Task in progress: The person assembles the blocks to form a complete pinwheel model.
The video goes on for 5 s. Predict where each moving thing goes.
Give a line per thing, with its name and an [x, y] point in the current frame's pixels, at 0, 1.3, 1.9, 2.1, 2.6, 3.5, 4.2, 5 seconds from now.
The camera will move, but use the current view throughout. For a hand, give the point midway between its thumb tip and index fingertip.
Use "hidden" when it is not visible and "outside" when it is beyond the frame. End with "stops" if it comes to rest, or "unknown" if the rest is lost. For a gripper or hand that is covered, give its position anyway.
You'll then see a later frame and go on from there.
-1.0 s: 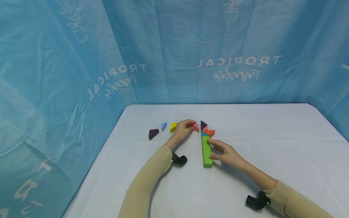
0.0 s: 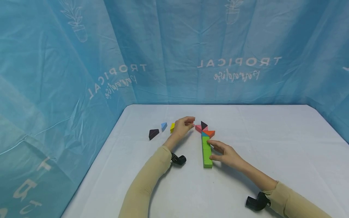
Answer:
yellow triangular block: [172, 128] [175, 126] [183, 123] [187, 125] [189, 130] [194, 129] stops
left hand: [190, 120] [172, 124] [181, 121] [184, 123] [187, 126] [191, 126] [192, 126] [157, 113]

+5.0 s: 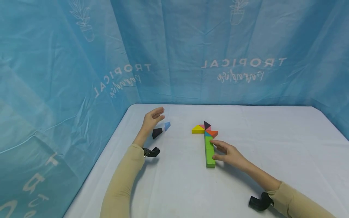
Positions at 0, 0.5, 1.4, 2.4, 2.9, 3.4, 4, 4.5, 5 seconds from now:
light blue triangular block: [167, 126] [167, 126] [166, 123] [193, 122] [200, 129] [200, 136] [200, 137] [201, 134] [202, 133]
left hand: [161, 112] [161, 123] [161, 122] [187, 121] [195, 128] [195, 135] [195, 135] [196, 133] [196, 131]

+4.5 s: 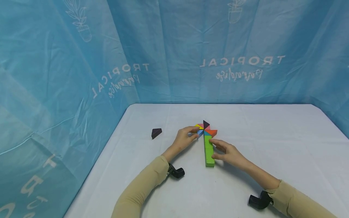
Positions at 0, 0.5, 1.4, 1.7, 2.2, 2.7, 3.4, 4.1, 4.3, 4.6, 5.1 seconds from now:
left hand: [195, 132] [196, 130] [150, 116] [145, 122] [150, 132] [151, 133] [149, 130] [155, 132] [156, 134] [157, 135] [157, 130]

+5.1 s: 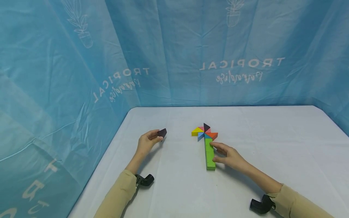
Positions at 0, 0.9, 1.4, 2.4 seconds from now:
dark brown triangular block: [162, 133] [192, 134] [198, 140] [200, 140]
left hand: [158, 134] [187, 134] [194, 140] [195, 142]

